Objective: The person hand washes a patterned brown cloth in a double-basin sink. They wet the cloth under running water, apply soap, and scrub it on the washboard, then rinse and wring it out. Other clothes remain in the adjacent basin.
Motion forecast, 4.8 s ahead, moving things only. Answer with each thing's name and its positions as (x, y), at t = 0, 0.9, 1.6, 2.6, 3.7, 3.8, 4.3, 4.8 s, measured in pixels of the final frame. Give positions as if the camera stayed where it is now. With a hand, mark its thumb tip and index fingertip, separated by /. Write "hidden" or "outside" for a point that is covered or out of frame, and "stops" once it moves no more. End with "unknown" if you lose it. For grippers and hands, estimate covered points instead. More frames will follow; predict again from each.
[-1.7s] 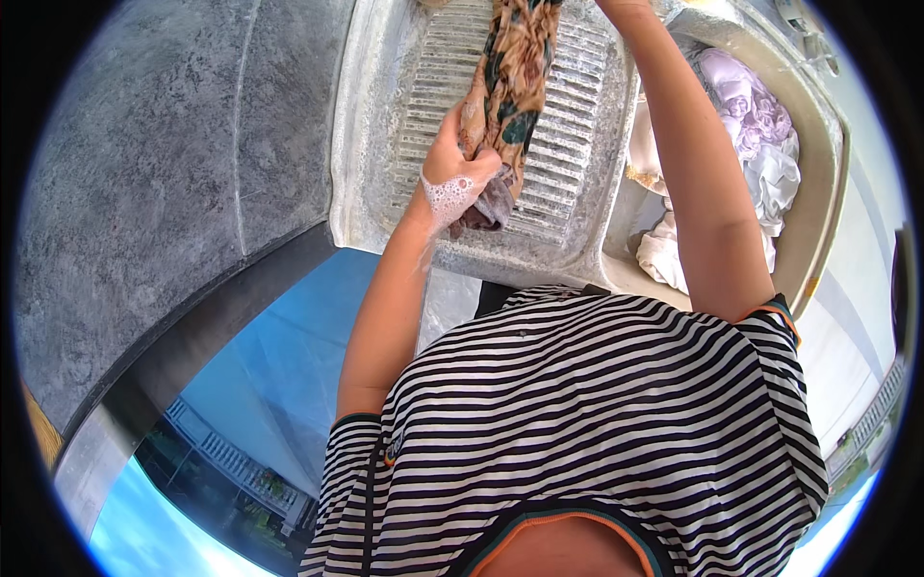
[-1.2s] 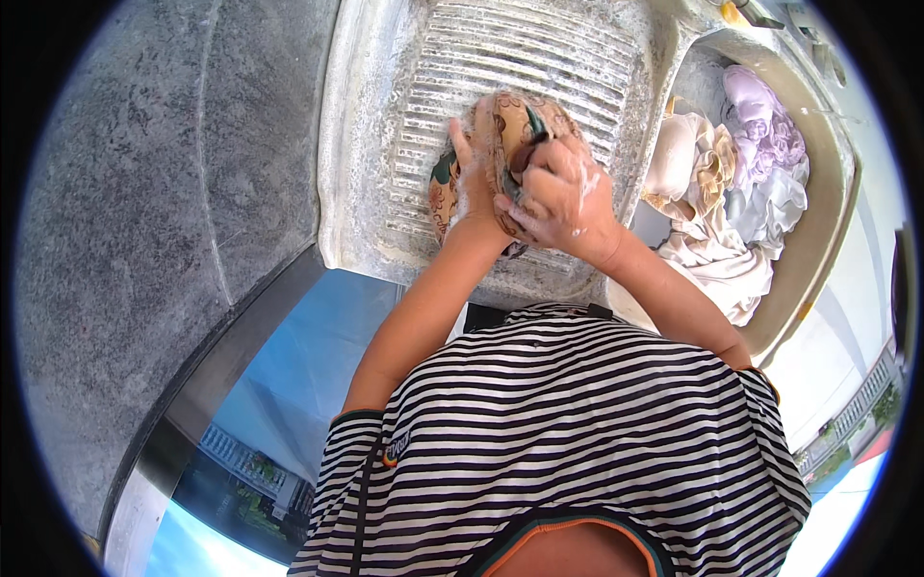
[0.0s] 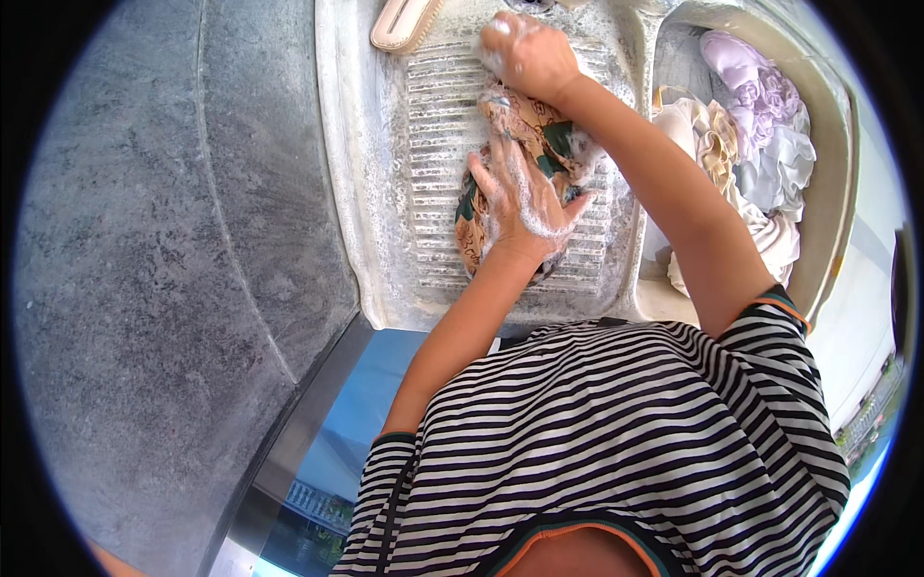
brown and green patterned cloth: (534, 144) (527, 146) (477, 135) (537, 146) (526, 170) (533, 175) (529, 173) (546, 170)
left hand: (587, 196)/(522, 147) (579, 199)/(548, 141) (499, 218)/(504, 189) (498, 244)/(486, 241) (575, 209)/(537, 142) (579, 202)/(533, 134) (578, 201)/(541, 134) (576, 199)/(547, 137)
right hand: (490, 55)/(497, 42) (498, 159)/(501, 143) (505, 80)/(501, 65) outside (513, 202)/(518, 187) (503, 143)/(496, 122) (510, 161)/(511, 139) (517, 171)/(513, 139)

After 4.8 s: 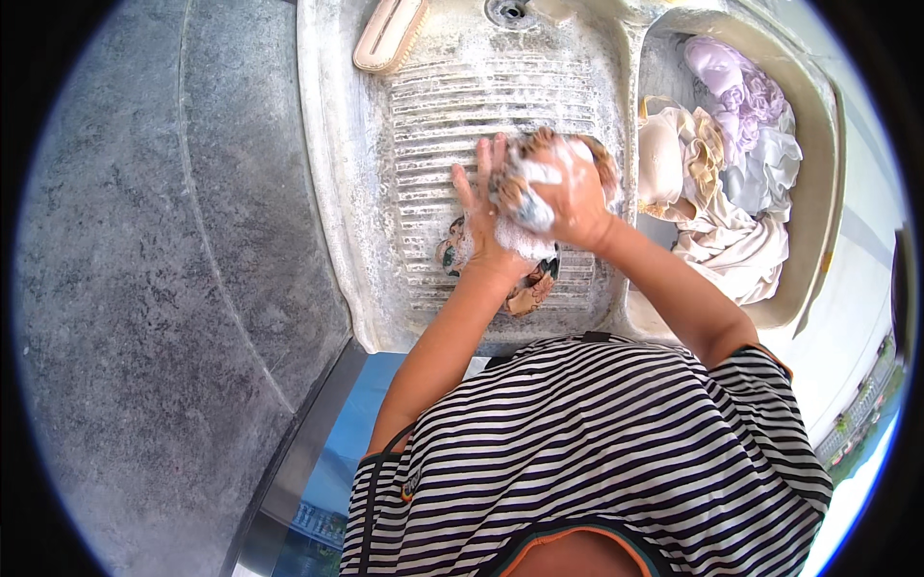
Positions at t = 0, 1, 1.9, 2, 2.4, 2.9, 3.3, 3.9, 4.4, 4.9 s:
brown and green patterned cloth: (531, 188) (525, 124) (523, 176) (517, 204) (528, 165) (522, 131) (500, 28) (514, 136) (525, 139) (533, 148)
left hand: (562, 214)/(531, 153) (553, 206)/(502, 149) (552, 196)/(486, 139) (534, 188)/(482, 140) (552, 193)/(490, 140) (529, 170)/(492, 133) (458, 62)/(437, 15) (545, 211)/(497, 159) (559, 208)/(502, 148) (563, 210)/(502, 149)
right hand: (503, 190)/(498, 157) (544, 18)/(528, 2) (486, 138)/(489, 108) (510, 214)/(515, 192) (490, 110)/(493, 76) (470, 1)/outside (452, 206)/(499, 149) (459, 74)/(474, 40) (460, 52)/(475, 37) (455, 68)/(472, 53)

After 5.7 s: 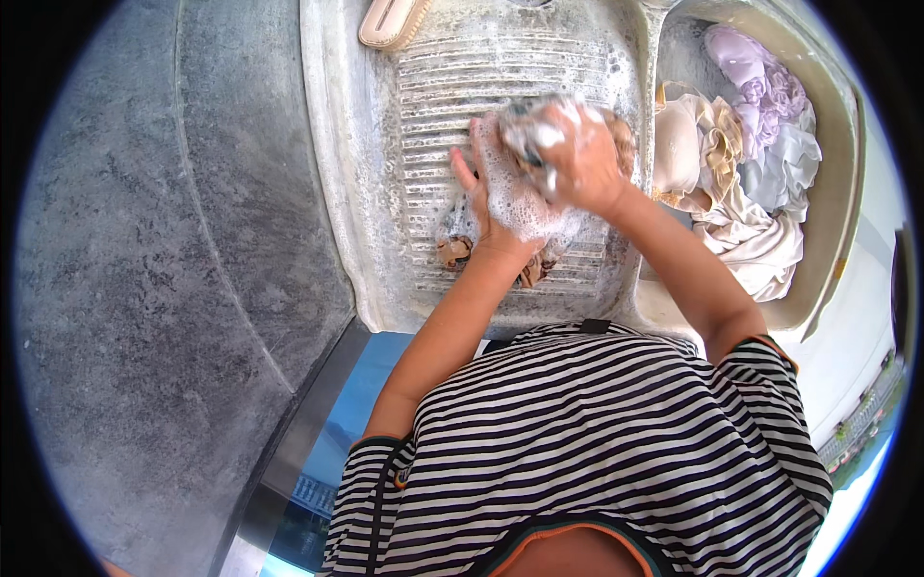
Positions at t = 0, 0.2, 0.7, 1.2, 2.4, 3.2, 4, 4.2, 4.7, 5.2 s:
brown and green patterned cloth: (537, 156) (533, 129) (523, 113) (527, 131) (535, 102) (532, 94) (595, 60) (571, 67) (556, 107) (556, 97)
left hand: (567, 185)/(522, 126) (558, 182)/(496, 125) (521, 185)/(501, 161) (532, 183)/(503, 147) (511, 167)/(486, 104) (515, 146)/(490, 97) (543, 10)/(539, 3) (507, 117)/(505, 98) (542, 72)/(516, 67) (545, 88)/(543, 107)
right hand: (524, 146)/(515, 122) (473, 42)/(475, 27) outside (511, 48)/(522, 21) (636, 104)/(648, 80) (687, 148)/(681, 147) (707, 127)/(696, 123) (697, 117)/(683, 110) (529, 61)/(540, 42) (553, 82)/(558, 97)

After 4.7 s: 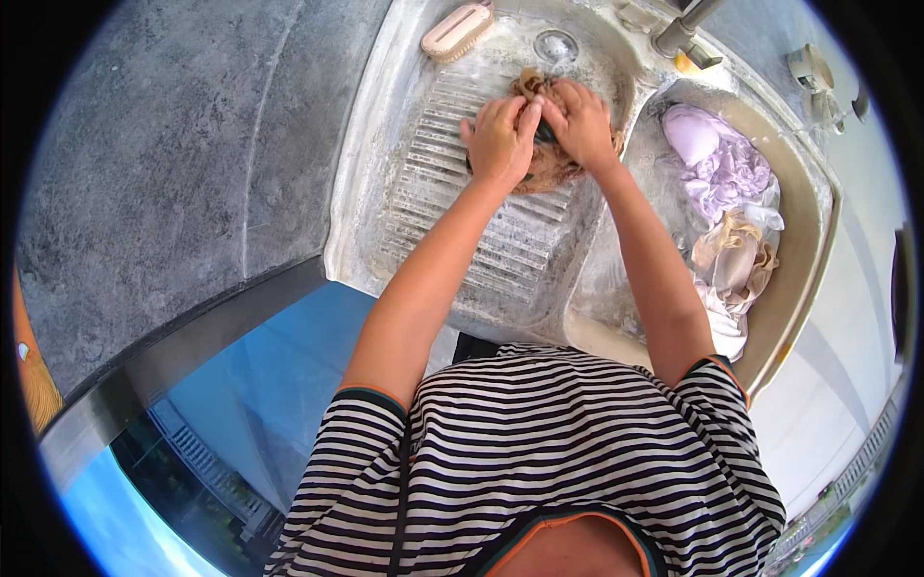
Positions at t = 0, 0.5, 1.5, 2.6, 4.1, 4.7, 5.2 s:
brown and green patterned cloth: (546, 144) (547, 134) (544, 118) (528, 136) (540, 136) (529, 136) (530, 130)
left hand: (542, 112)/(527, 106) (540, 124)/(535, 140) (540, 64)/(532, 68) (524, 119)/(520, 119) (547, 91)/(541, 81) (530, 124)/(526, 124) (532, 109)/(528, 107)
right hand: (536, 102)/(552, 93) (547, 120)/(549, 136) (550, 68)/(567, 66) (535, 131)/(548, 110) (540, 88)/(544, 83) (531, 124)/(539, 124) (536, 109)/(539, 105)

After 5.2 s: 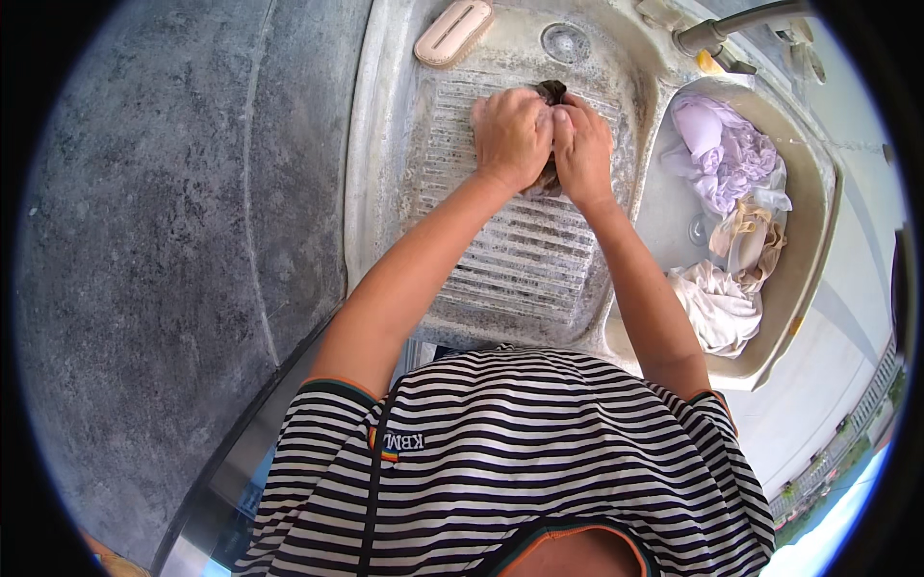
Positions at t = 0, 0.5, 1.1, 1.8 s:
brown and green patterned cloth: (549, 138) (546, 148) (543, 139) (545, 169)
left hand: (550, 116)/(544, 112) (549, 86)/(540, 88) (559, 164)/(543, 163) (560, 193)/(549, 198)
right hand: (554, 116)/(553, 108) (554, 89)/(567, 88) (550, 148)/(562, 140) (563, 186)/(556, 184)

